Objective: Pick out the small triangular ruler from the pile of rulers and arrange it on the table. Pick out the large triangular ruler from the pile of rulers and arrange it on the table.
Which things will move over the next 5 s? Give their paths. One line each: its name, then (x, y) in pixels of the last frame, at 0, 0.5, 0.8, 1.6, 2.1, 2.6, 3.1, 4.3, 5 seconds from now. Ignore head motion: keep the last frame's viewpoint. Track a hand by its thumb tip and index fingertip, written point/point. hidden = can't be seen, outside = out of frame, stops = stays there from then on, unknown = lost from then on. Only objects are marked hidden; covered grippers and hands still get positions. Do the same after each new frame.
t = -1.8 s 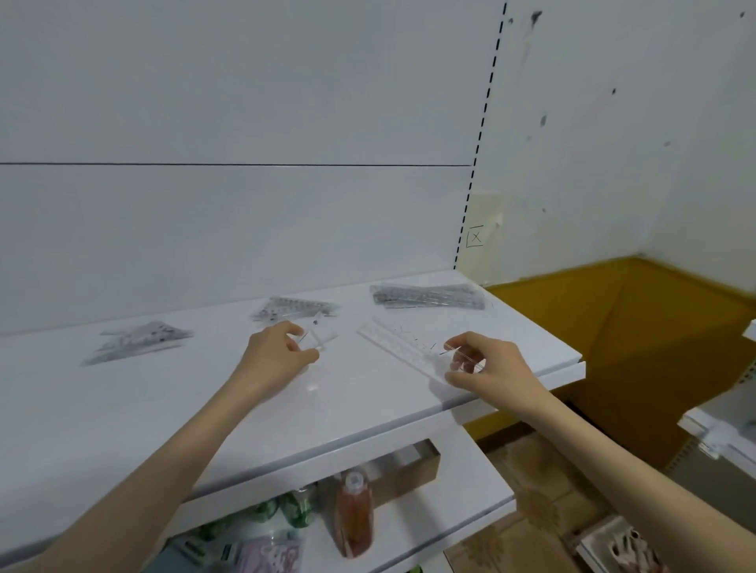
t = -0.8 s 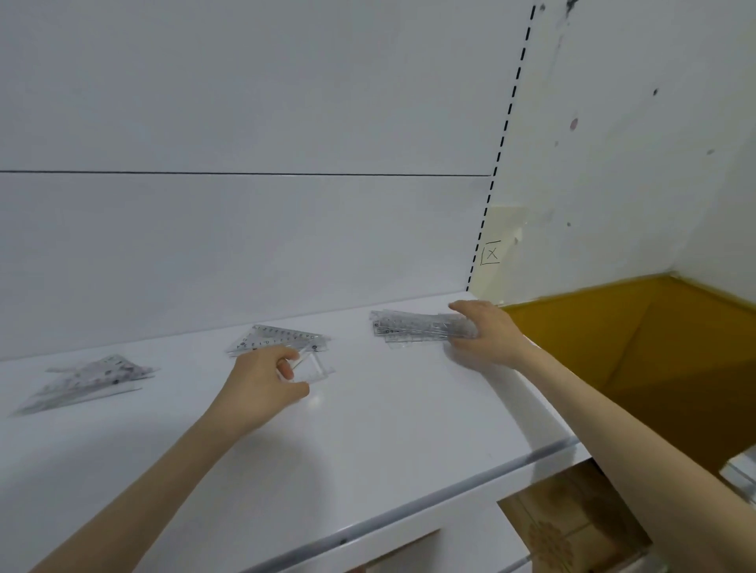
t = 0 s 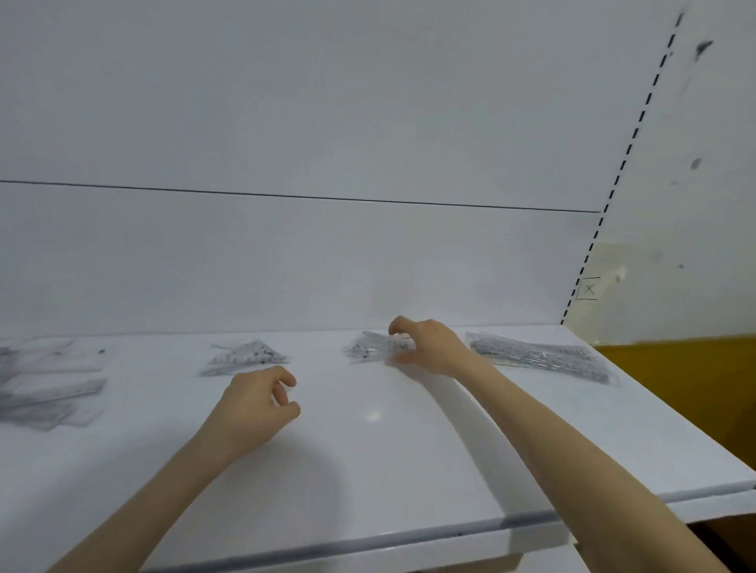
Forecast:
small clear triangular ruler: hidden hidden hidden hidden hidden hidden hidden outside (247, 388)
small clear triangular ruler: hidden hidden hidden hidden hidden hidden outside outside (166, 381)
left hand: (294, 405)/(298, 386) (255, 410)/(259, 402) (184, 461)/(185, 440) outside outside outside outside outside (177, 397)/(154, 381)
right hand: (392, 357)/(394, 332) (369, 383)/(366, 351) (303, 435)/(302, 396) outside outside outside outside (34, 449)/(12, 447) (284, 389)/(275, 379)

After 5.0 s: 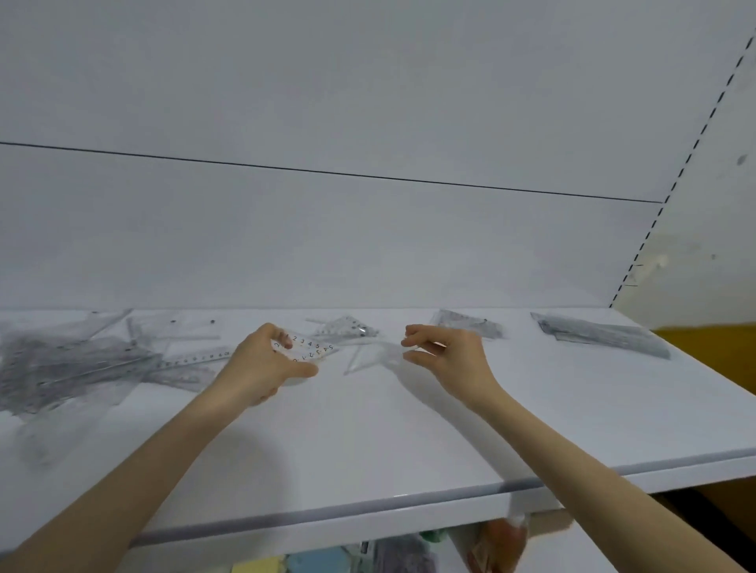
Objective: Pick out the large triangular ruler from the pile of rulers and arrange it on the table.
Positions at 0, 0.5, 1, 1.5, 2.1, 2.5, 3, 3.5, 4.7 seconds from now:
small clear triangular ruler: (376, 356) (342, 330) hidden hidden hidden hidden hidden hidden hidden
small clear triangular ruler: (302, 347) (301, 337) (327, 348) (347, 327) hidden hidden hidden hidden hidden
small clear triangular ruler: hidden hidden hidden hidden hidden hidden hidden (54, 382) (72, 412)
left hand: (316, 362)/(290, 348) (303, 356)/(290, 335) (326, 366)/(324, 337) (212, 368)/(215, 357) (71, 397)/(84, 377) outside outside outside (30, 394)/(13, 373)
right hand: (408, 357)/(405, 347) (361, 332)/(351, 329) (335, 375)/(331, 334) (368, 332)/(372, 333) (277, 358)/(269, 332) (156, 381)/(158, 357) (64, 367)/(93, 344) (94, 369)/(81, 378) (111, 423)/(99, 408)

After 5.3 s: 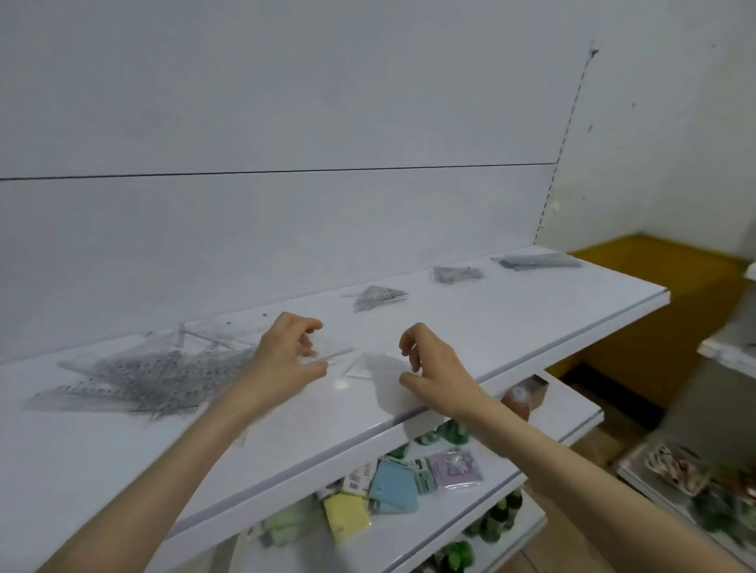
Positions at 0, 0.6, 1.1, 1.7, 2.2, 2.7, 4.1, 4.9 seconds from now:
small clear triangular ruler: (372, 369) (429, 319) (373, 294) hidden hidden hidden hidden hidden
small clear triangular ruler: (324, 350) (374, 313) (348, 301) (374, 305) (379, 309) (384, 292) hidden hidden
left hand: (322, 361)/(323, 326) (372, 320)/(370, 303) (343, 310)/(343, 288) (376, 313)/(377, 290) (375, 314)/(376, 290) (332, 322)/(331, 308) (104, 427)/(112, 421) (212, 391)/(207, 392)
right hand: (405, 371)/(403, 350) (455, 322)/(443, 291) (382, 295)/(370, 277) (383, 322)/(372, 302) (387, 320)/(372, 296) (398, 285)/(391, 282) (209, 406)/(238, 379) (263, 376)/(245, 360)

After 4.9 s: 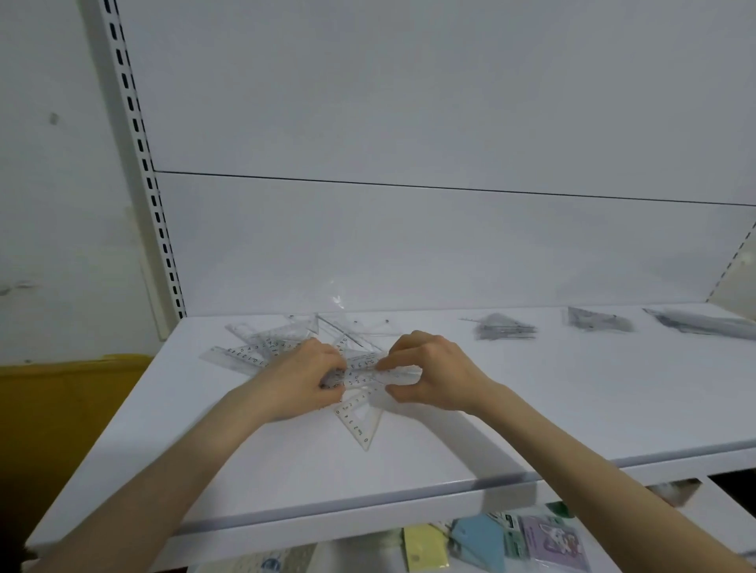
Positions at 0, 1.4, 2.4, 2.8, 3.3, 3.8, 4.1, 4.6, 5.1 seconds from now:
small clear triangular ruler: (387, 378) (596, 410) (494, 322) hidden hidden hidden hidden hidden hidden
small clear triangular ruler: (345, 372) (509, 378) (486, 338) (499, 346) (505, 312) (498, 317) hidden hidden hidden
left hand: (341, 387)/(335, 386) (514, 418)/(511, 374) (504, 360)/(475, 323) (507, 367)/(491, 335) (481, 370)/(474, 359) (454, 392)/(445, 394) (406, 391)/(401, 378) (287, 410)/(288, 395) (260, 395)/(268, 382)
right hand: (388, 386)/(374, 366) (578, 411)/(556, 378) (498, 332)/(491, 304) (514, 313)/(500, 310) (526, 302)/(512, 302) (511, 305)/(500, 299) (520, 353)/(502, 331) (445, 391)/(431, 359) (334, 396)/(327, 360)

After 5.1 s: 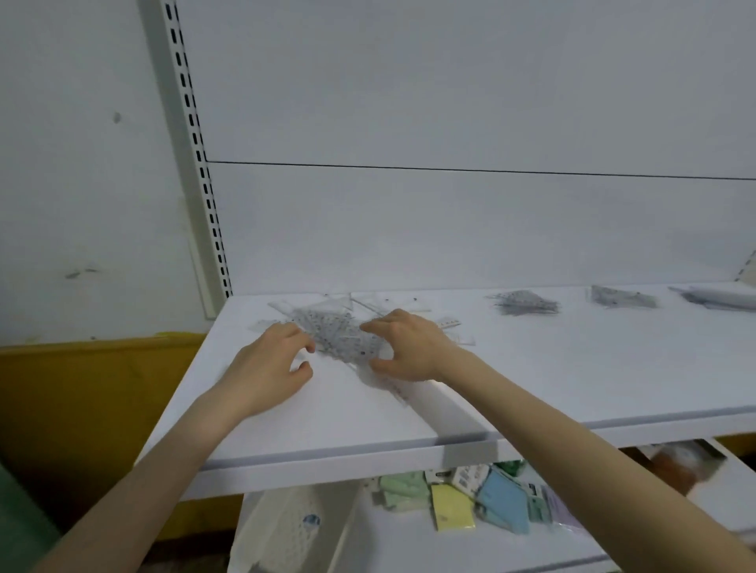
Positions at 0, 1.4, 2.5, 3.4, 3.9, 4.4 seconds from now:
small clear triangular ruler: hidden (440, 352) (592, 343) (531, 300) hidden hidden
large clear triangular ruler: hidden (375, 318) (533, 323) (504, 313) (631, 311) (625, 293)
left hand: (308, 357)/(314, 347) (353, 326)/(373, 321) (522, 336)/(524, 316) (497, 329)/(499, 311) (618, 326)/(620, 298) (617, 316)/(627, 305)
right hand: (373, 359)/(365, 329) (483, 331)/(459, 309) (619, 349)/(625, 330) (532, 297)/(527, 276) (647, 328)/(640, 308) (646, 299)/(635, 287)

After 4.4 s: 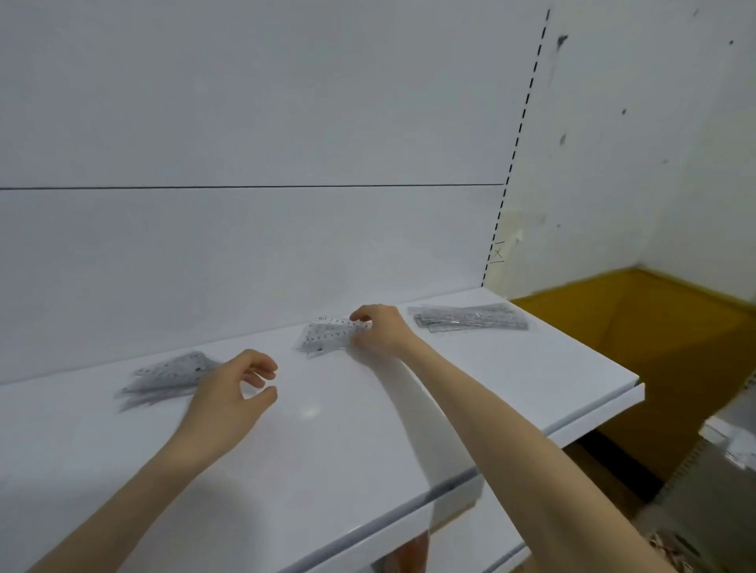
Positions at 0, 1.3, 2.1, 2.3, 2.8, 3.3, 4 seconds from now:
left hand: (272, 388)/(277, 372) outside outside outside outside outside outside
right hand: (356, 336)/(353, 319) outside outside outside outside outside outside

